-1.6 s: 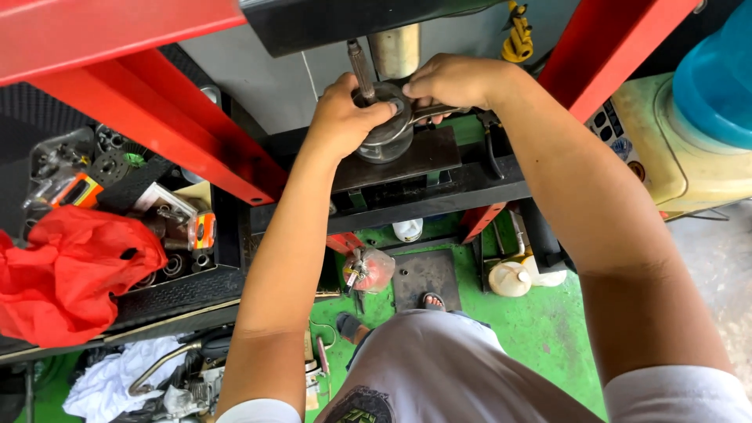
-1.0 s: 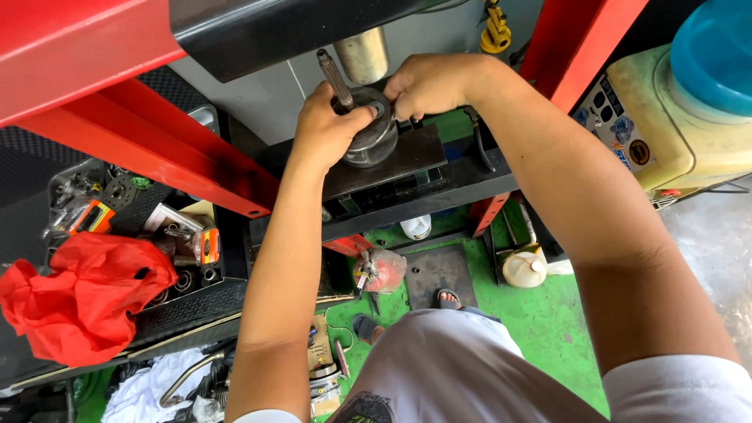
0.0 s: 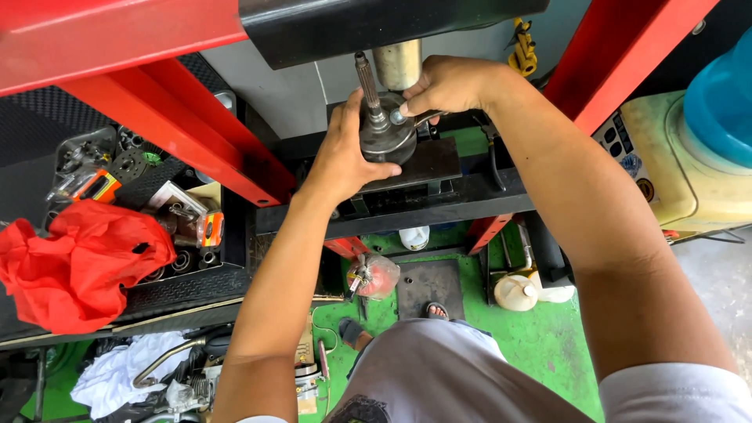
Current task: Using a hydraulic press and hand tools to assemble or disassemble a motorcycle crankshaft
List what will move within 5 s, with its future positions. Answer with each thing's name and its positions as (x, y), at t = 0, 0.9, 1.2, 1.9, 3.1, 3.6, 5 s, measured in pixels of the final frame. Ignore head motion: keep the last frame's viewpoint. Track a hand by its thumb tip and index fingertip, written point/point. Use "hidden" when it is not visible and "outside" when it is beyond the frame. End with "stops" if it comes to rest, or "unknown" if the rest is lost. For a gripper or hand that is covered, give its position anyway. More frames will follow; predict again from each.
crankshaft with connecting rod: (385, 127) (387, 124) (385, 127) (382, 126) (383, 127) (382, 125) (415, 111)
long dark steel socket: hidden hidden hidden hidden hidden (319, 205) (334, 198)
left hand: (399, 171)/(359, 89) (355, 100)/(367, 122) (351, 102)/(358, 130) (351, 100)/(359, 127) (353, 98)/(359, 126) (299, 180)/(297, 176) (337, 204)/(332, 207)
right hand: (403, 112)/(420, 120) (406, 107)/(422, 102) (402, 108)/(409, 108) (400, 108)/(397, 103) (402, 108)/(404, 110) (406, 109)/(416, 117) (434, 99)/(435, 100)

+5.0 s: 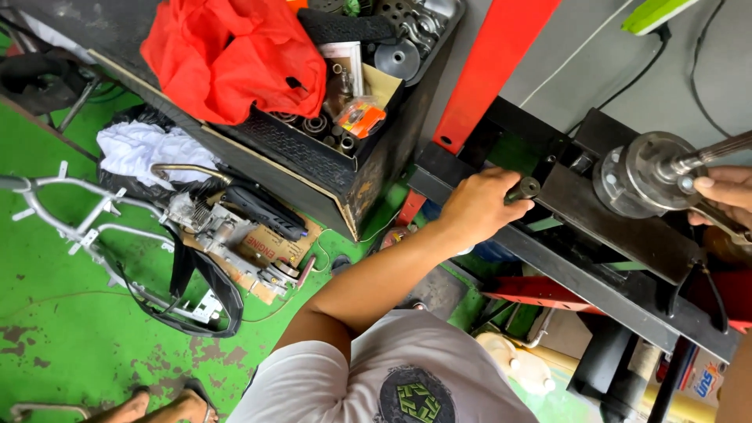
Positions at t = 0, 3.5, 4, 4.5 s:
crankshaft with connecting rod: (652, 174) hidden hidden (637, 196)
long dark steel socket: (522, 190) (491, 192) stops
left hand: (530, 202)/(514, 197) (363, 128)/(358, 124) (378, 128)/(378, 128) (324, 79)/(326, 64)

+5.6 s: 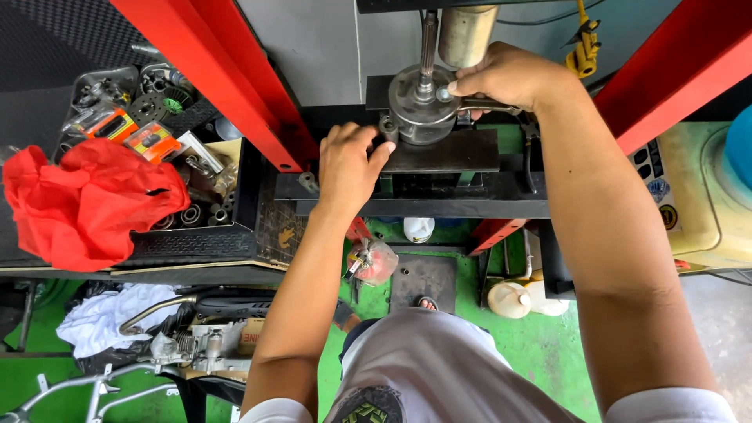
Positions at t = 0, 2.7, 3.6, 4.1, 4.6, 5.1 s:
crankshaft with connecting rod: (424, 103) (446, 104) (417, 103) (438, 94) (421, 103) (418, 106)
solid steel pin: hidden hidden (188, 218) (313, 148) (432, 81) (432, 81)
left hand: (391, 146)/(376, 144) (212, 189)/(216, 181) (183, 227)/(171, 210) (422, 103)/(414, 93) (429, 112)/(403, 38) (427, 98)/(435, 67)
right hand: (450, 90)/(449, 94) (455, 60)/(449, 56) (439, 86)/(452, 82) (442, 85)/(443, 87) stops

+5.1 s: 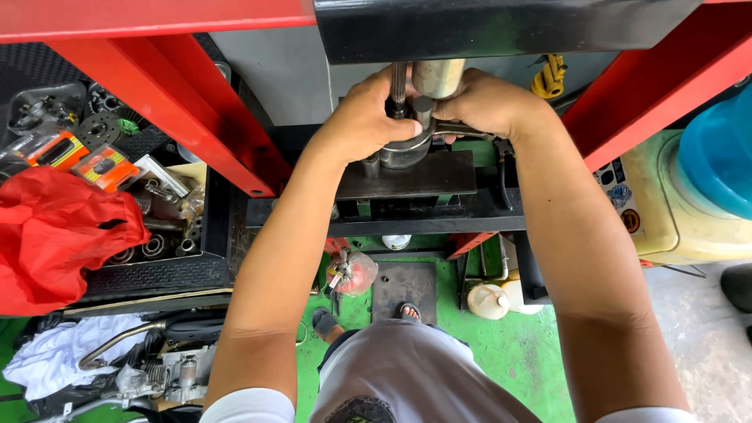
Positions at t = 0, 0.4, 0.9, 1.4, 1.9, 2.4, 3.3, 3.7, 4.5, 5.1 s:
short steel spacer cylinder: hidden hidden hidden hidden hidden hidden hidden hidden (464, 130) (444, 101)
left hand: (414, 126)/(421, 94) (419, 121)/(421, 87) (401, 120)/(393, 81) (411, 128)/(397, 82) (411, 125)/(396, 80) (407, 126)/(396, 80) (408, 128)/(402, 85) (410, 125)/(402, 79) (408, 125)/(392, 80) (408, 128)/(404, 84)
right hand: (432, 111)/(425, 111) (432, 109)/(428, 113) (433, 110)/(430, 122) (437, 111)/(429, 115) (433, 107)/(439, 122) (377, 195)/(373, 162) (307, 247)/(309, 202) (314, 225)/(310, 202) (461, 142)/(464, 123) (443, 95)/(436, 76)

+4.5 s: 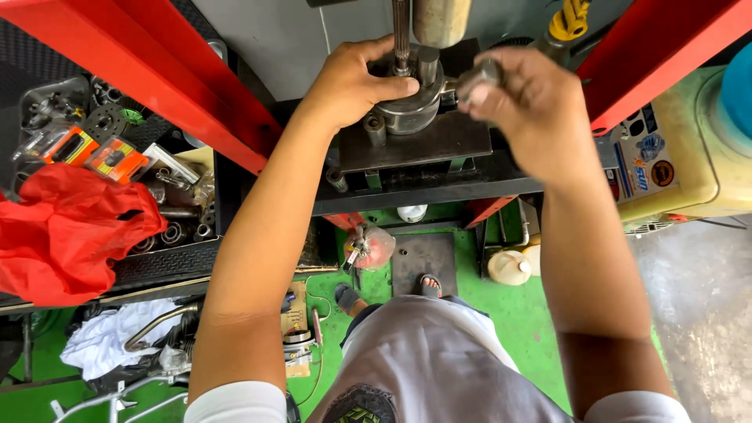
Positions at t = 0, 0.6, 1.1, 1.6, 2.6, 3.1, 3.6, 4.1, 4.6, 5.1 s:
short steel spacer cylinder: (477, 82) (453, 53) hidden hidden hidden hidden hidden hidden hidden hidden
left hand: (416, 85)/(395, 37) (416, 88)/(409, 40) (416, 88)/(409, 42) (416, 88)/(414, 44) (417, 88)/(414, 47) (417, 88)/(414, 46) (414, 86)/(416, 50) (416, 85)/(406, 40) (374, 123)/(339, 85) (382, 138)/(369, 116)
right hand: (475, 96)/(478, 75) (452, 46)/(443, 25) (435, 49)/(429, 22) (424, 61)/(420, 31) (418, 68)/(423, 53) (421, 65)/(416, 42) (450, 53)/(473, 76) (432, 63)/(428, 71) (430, 64)/(426, 62) (426, 65)/(414, 54)

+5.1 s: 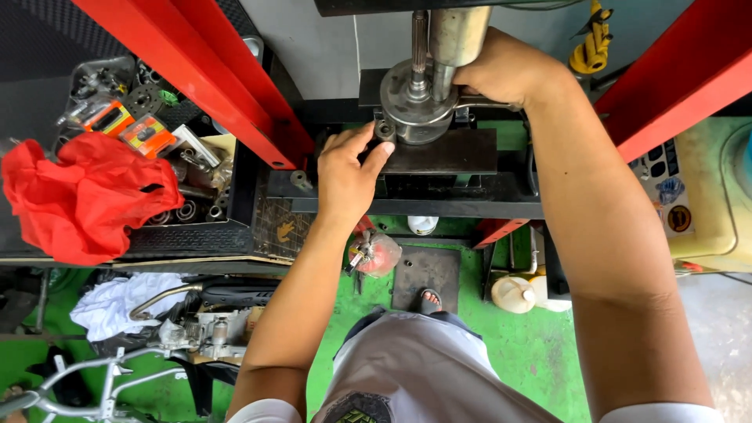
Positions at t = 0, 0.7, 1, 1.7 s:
long dark steel socket: (341, 180) (340, 178) (336, 184) (405, 143)
left hand: (387, 145)/(378, 123) (346, 185)/(330, 163) (351, 184)/(336, 174) (422, 150)/(394, 149)

